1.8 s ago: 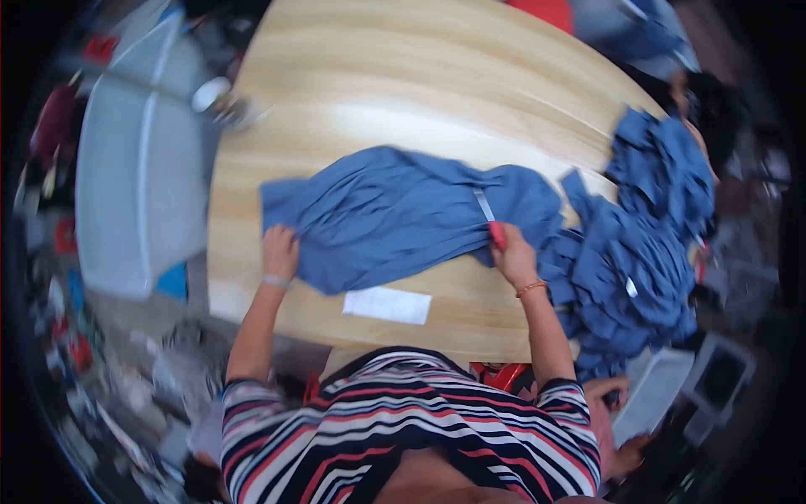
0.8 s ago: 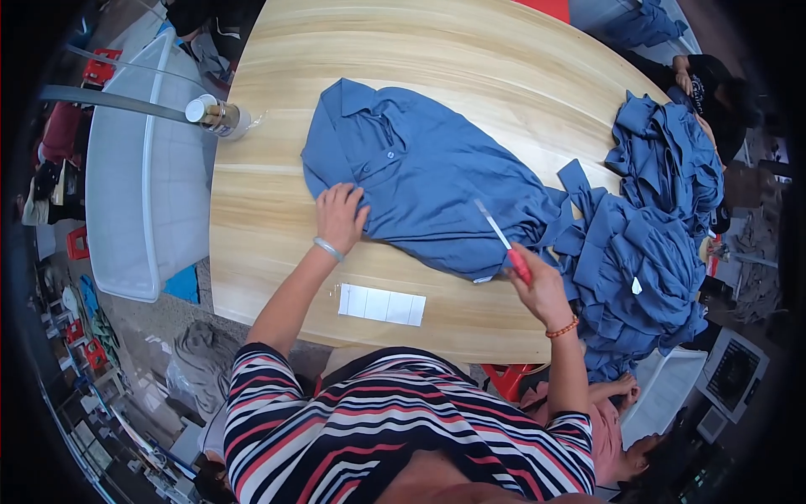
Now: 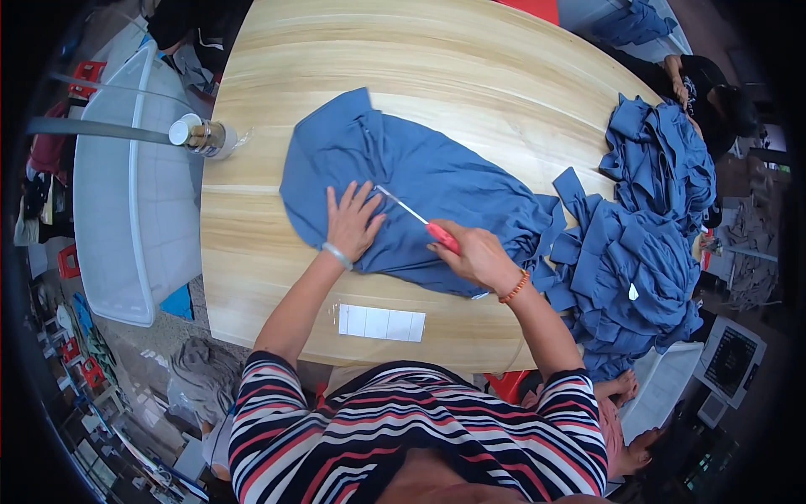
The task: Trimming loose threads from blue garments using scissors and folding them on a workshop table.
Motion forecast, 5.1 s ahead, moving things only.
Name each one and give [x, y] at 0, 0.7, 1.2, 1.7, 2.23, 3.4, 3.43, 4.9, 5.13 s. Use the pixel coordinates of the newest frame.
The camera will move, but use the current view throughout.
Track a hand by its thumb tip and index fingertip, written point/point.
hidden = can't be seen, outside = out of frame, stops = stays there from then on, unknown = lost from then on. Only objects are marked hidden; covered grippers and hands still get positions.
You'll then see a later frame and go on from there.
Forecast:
red air blow gun with metal nozzle: [441, 236] [413, 193] [487, 185] [487, 298] [347, 293] hidden hidden [377, 305] [377, 305]
blue collared shirt: [416, 199] [404, 213] [405, 206] [381, 282] [389, 272] [399, 305] stops
bundle of blue shirts: [659, 156] [659, 156] [659, 156] [659, 156] [659, 156] [631, 146] [628, 142] [556, 131] [560, 128]
left hand: [383, 216]/[385, 190] [389, 188]/[386, 155] [377, 187]/[366, 154] [344, 276]/[335, 243] [293, 212]/[298, 209] [614, 198]/[647, 165] [609, 193]/[640, 163] [496, 42]/[511, 21] [483, 52]/[497, 34]
right hand: [434, 248]/[437, 227] [409, 205]/[418, 198] [485, 195]/[494, 181] [480, 307]/[490, 288] [362, 298]/[353, 275] [603, 241]/[609, 241] [604, 240]/[609, 240] [560, 183]/[575, 164] [549, 182]/[566, 158]

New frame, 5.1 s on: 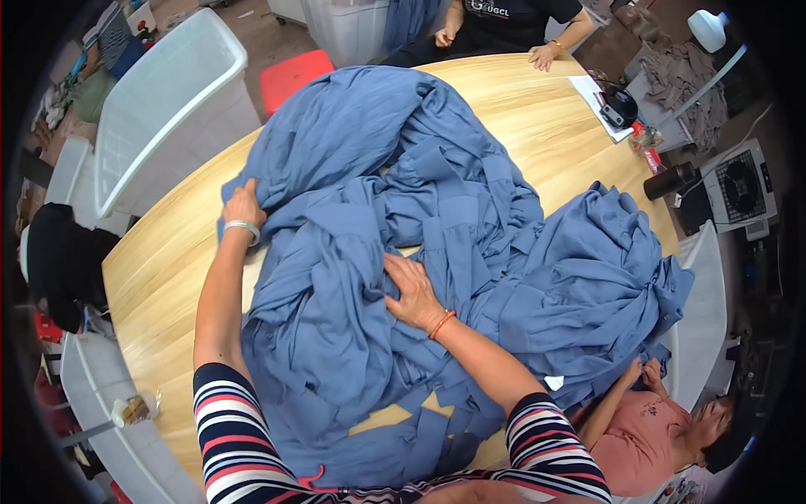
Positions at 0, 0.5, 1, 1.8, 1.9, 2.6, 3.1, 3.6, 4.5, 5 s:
red air blow gun with metal nozzle: [310, 480] [310, 480] [310, 480] [310, 480] [310, 480] [305, 481] [349, 473] [368, 358] [410, 355] [364, 354]
bundle of blue shirts: [384, 208] [328, 231] [227, 347] [352, 327] [339, 322] [310, 300] stops
blue collared shirt: hidden hidden hidden hidden hidden hidden hidden [324, 408] [288, 343] [298, 332]
left hand: [255, 211]/[255, 181] [89, 95]/[128, 16] unknown
right hand: [385, 298]/[383, 260] [350, 278]/[350, 259] [403, 210]/[417, 158] [394, 276]/[391, 239] [377, 276]/[376, 237] [339, 492]/[331, 476] [351, 490]/[364, 480] [386, 384]/[383, 366] [403, 379]/[424, 377] [368, 387]/[376, 360]

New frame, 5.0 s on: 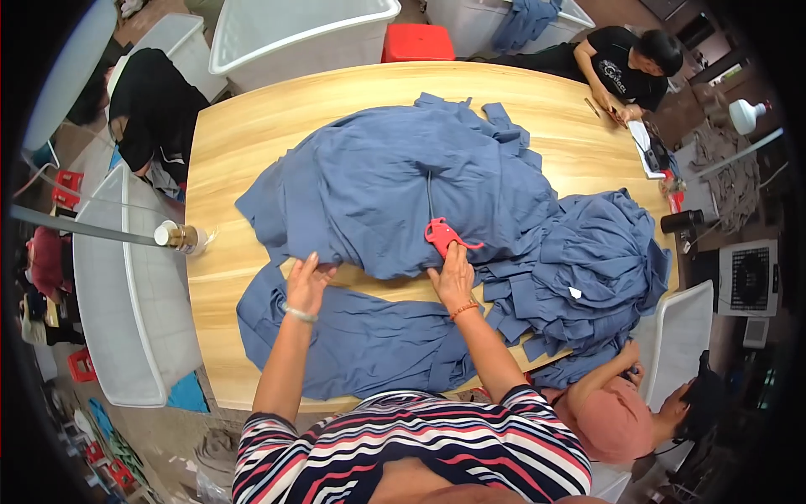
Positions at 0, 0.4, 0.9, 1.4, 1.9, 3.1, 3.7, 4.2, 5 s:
red air blow gun with metal nozzle: [442, 237] [532, 216] [508, 180] [464, 193] [571, 115] [463, 224] [456, 216] [446, 266] [456, 270]
blue collared shirt: [409, 195] [389, 228] [435, 172] [415, 163] [415, 140] [421, 167] [418, 169] [420, 172] [446, 174]
left hand: [314, 256]/[312, 255] [233, 223]/[237, 210] [339, 157]/[332, 152] [312, 148]/[308, 145] [240, 139]/[237, 129] [382, 165]/[379, 169] [380, 188]/[372, 185] [368, 199]/[368, 199] [359, 173]/[360, 175]
right hand: [434, 265]/[453, 241] [531, 237]/[534, 220] [492, 210]/[508, 197] [459, 225]/[473, 199] [555, 145]/[559, 128] [473, 239]/[471, 227] [460, 236]/[463, 222] [457, 282]/[460, 266] [452, 289]/[454, 273]

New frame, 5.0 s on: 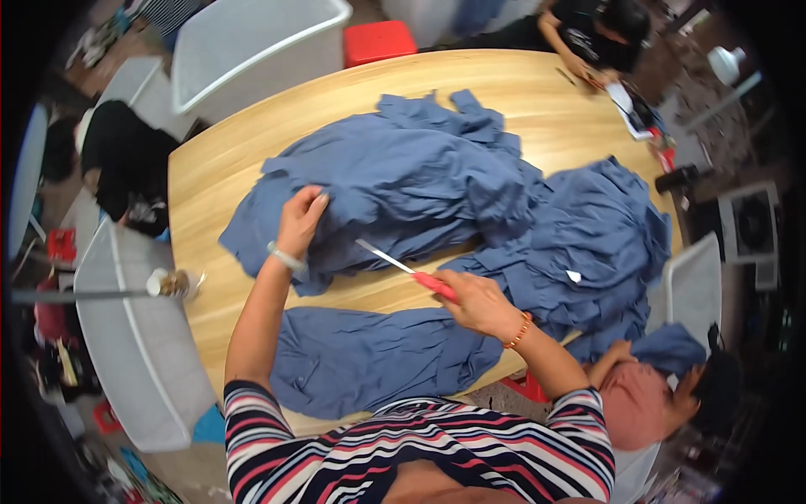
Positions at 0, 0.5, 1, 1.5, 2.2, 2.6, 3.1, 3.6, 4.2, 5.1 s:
red air blow gun with metal nozzle: [433, 285] [449, 302] [435, 229] [486, 393] [451, 207] [495, 219] [544, 102] [489, 183] [393, 198] [416, 268]
blue collared shirt: [409, 183] [414, 170] [420, 329] [375, 354] stops
blue collared shirt: hidden hidden hidden [356, 196] [348, 201] [366, 214] [378, 178] [377, 183] [377, 174] [368, 186]
left hand: [324, 198]/[325, 199] [308, 144]/[309, 140] [318, 434]/[322, 426] [316, 407]/[306, 387] [268, 276]/[263, 269] [290, 280]/[280, 261] [213, 191]/[218, 169] [311, 179]/[322, 179] [337, 179]/[336, 184] [338, 202]/[336, 204]
right hand: [436, 300]/[437, 283] [451, 313]/[450, 295] [451, 240]/[446, 238] [499, 397]/[503, 388] [430, 225]/[446, 222] [479, 249]/[477, 229] [522, 129]/[524, 116] [484, 196]/[497, 192] [407, 213]/[411, 196] [431, 272]/[431, 252]

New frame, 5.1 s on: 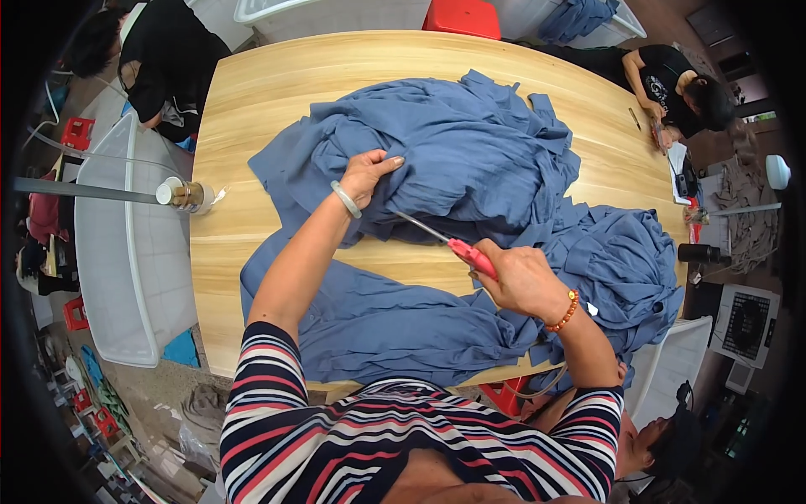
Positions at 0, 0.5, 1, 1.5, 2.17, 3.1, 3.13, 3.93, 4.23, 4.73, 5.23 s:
red air blow gun with metal nozzle: [470, 255] [464, 273] hidden hidden [486, 315] [460, 253] [464, 253] [395, 243] [401, 264] hidden hidden
blue collared shirt: [435, 154] [454, 154] [418, 204] [387, 373] [378, 323] [378, 323] [378, 323] [378, 323] [378, 323] [378, 323] hidden
blue collared shirt: hidden hidden hidden hidden [403, 162] [396, 154] [397, 152] [423, 154] [435, 157] [416, 192] [394, 376]
left hand: [401, 159]/[397, 161] [403, 120]/[412, 128] [271, 266]/[280, 217] [156, 455]/[148, 401] [327, 248]/[329, 237] [329, 126]/[332, 123] [330, 122]/[333, 114] [344, 155]/[346, 159] [342, 138]/[349, 147] [234, 289]/[208, 259] [167, 470]/[139, 438]
right hand: [484, 264]/[489, 244] [467, 289]/[469, 267] [438, 268]/[442, 251] [520, 396]/[518, 382] [490, 326]/[491, 309] [451, 269]/[458, 255] [455, 269]/[463, 254] [406, 259]/[417, 243] [406, 278]/[414, 260] [424, 256]/[436, 231] [527, 408]/[528, 388]

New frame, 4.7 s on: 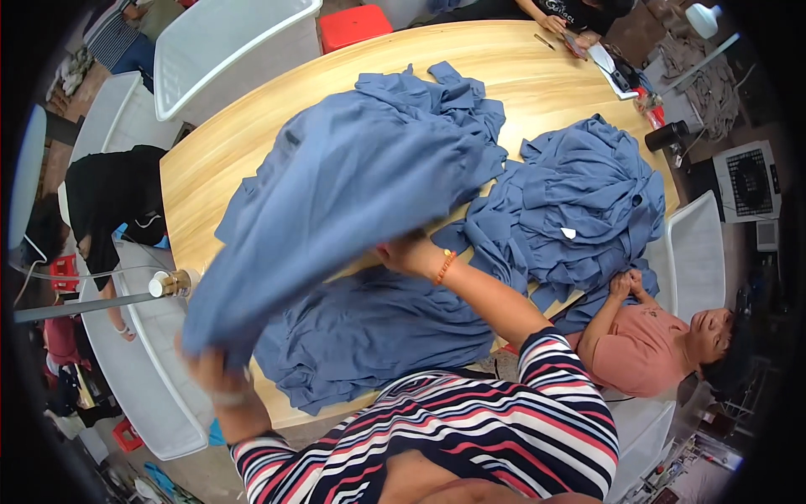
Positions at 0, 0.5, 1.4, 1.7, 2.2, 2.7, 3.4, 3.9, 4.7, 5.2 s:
red air blow gun with metal nozzle: hidden hidden [435, 194] [410, 181] [498, 128] [497, 39] [526, 76] [563, 110] [433, 226] [422, 232]
blue collared shirt: [340, 202] [385, 369] [380, 325] stops
blue collared shirt: hidden hidden [348, 182] [338, 186] [338, 202] [377, 132] [374, 144] [350, 97] [371, 165] [368, 161]
left hand: [222, 338]/[194, 321] outside/[190, 493] [284, 249]/[265, 233] [271, 249]/[270, 234] [213, 205]/[223, 203] [268, 102]/[250, 89] [239, 138]/[236, 132] [197, 185]/[186, 166] [324, 185]/[325, 183] [337, 199]/[338, 196]
right hand: [378, 253]/[377, 227] [541, 354]/[533, 334] [429, 218]/[448, 216] [406, 215]/[419, 189] [487, 153]/[492, 156] [492, 54]/[505, 57] [515, 95]/[528, 93] [560, 133]/[561, 117] [439, 235]/[449, 224] [430, 242]/[433, 227]

